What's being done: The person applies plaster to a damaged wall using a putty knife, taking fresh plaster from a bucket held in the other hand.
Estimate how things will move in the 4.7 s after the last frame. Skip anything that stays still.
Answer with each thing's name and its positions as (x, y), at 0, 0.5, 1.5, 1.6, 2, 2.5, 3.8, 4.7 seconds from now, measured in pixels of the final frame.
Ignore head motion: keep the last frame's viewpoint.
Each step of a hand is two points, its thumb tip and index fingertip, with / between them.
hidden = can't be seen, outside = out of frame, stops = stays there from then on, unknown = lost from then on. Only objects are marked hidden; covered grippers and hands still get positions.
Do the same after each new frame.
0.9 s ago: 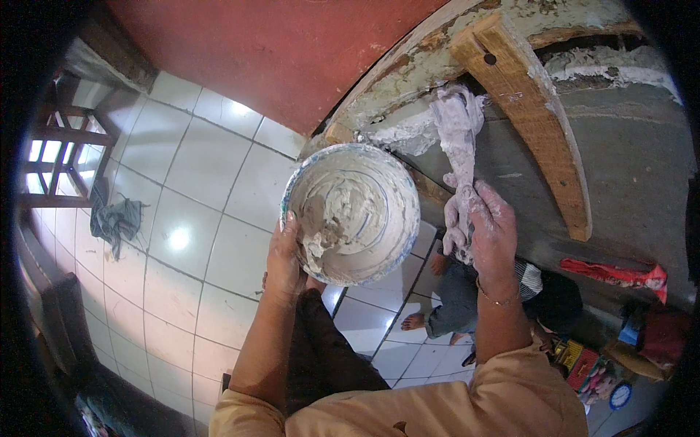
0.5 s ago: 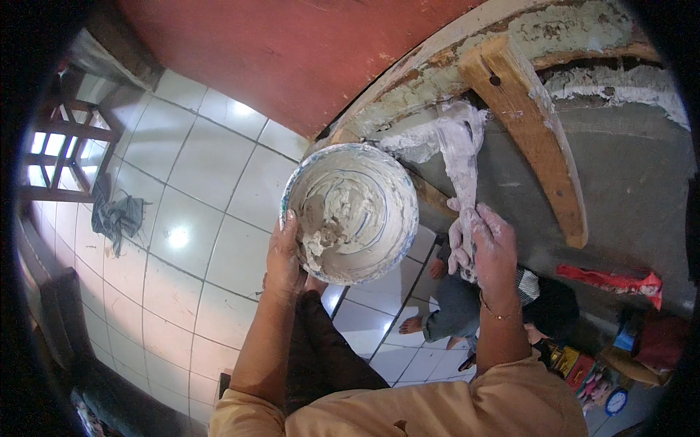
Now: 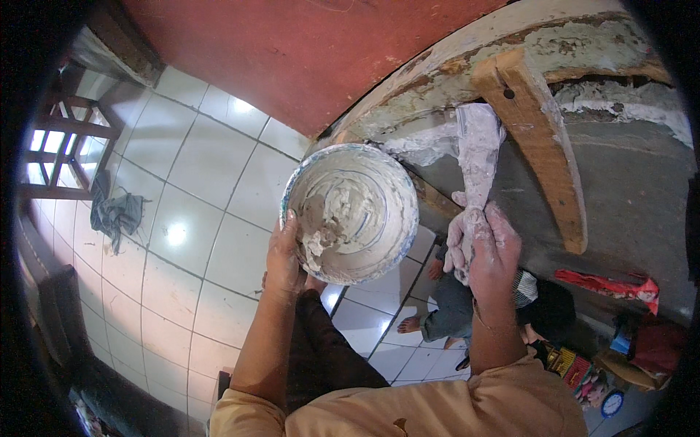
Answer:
plaster-covered putty knife: (477, 190) (466, 174) (494, 206) (488, 207) (474, 180) (481, 170) (454, 162) (433, 197)
right hand: (472, 217)/(453, 202) (470, 199)/(454, 187) (494, 228)/(477, 218) (491, 230)/(475, 220) (481, 199)/(461, 194) (483, 187)/(465, 180) (460, 181)/(452, 181) (441, 217)/(438, 216)

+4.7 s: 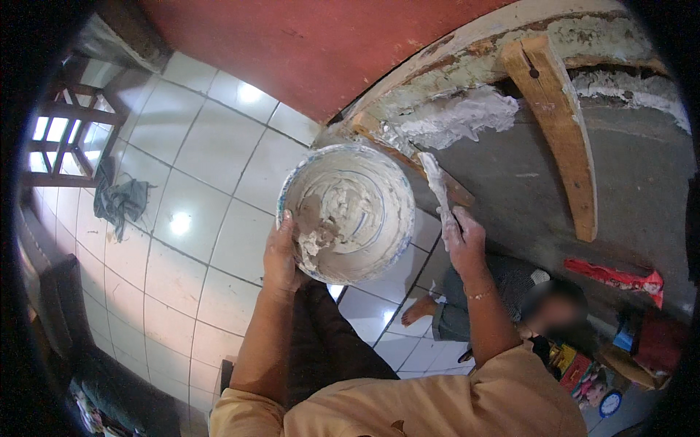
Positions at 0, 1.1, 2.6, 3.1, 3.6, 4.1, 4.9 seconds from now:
round bucket of white plaster: (346, 214) (308, 223) (204, 276) (188, 277) (192, 280) (215, 286) (192, 357)
plaster-covered putty knife: (441, 197) (456, 187) (375, 185) (399, 182) (427, 182) (446, 190) (668, 306)
left hand: (287, 213)/(304, 204) (253, 233)/(269, 220) (153, 294)/(172, 270) (136, 290)/(155, 267) (137, 295)/(156, 270) (156, 305)/(173, 280) (139, 398)/(142, 358)
right hand: (447, 219)/(445, 216) (442, 202)/(446, 199) (365, 188)/(366, 190) (396, 178)/(393, 183) (427, 180)/(424, 180) (441, 192)/(438, 193) (636, 350)/(648, 328)

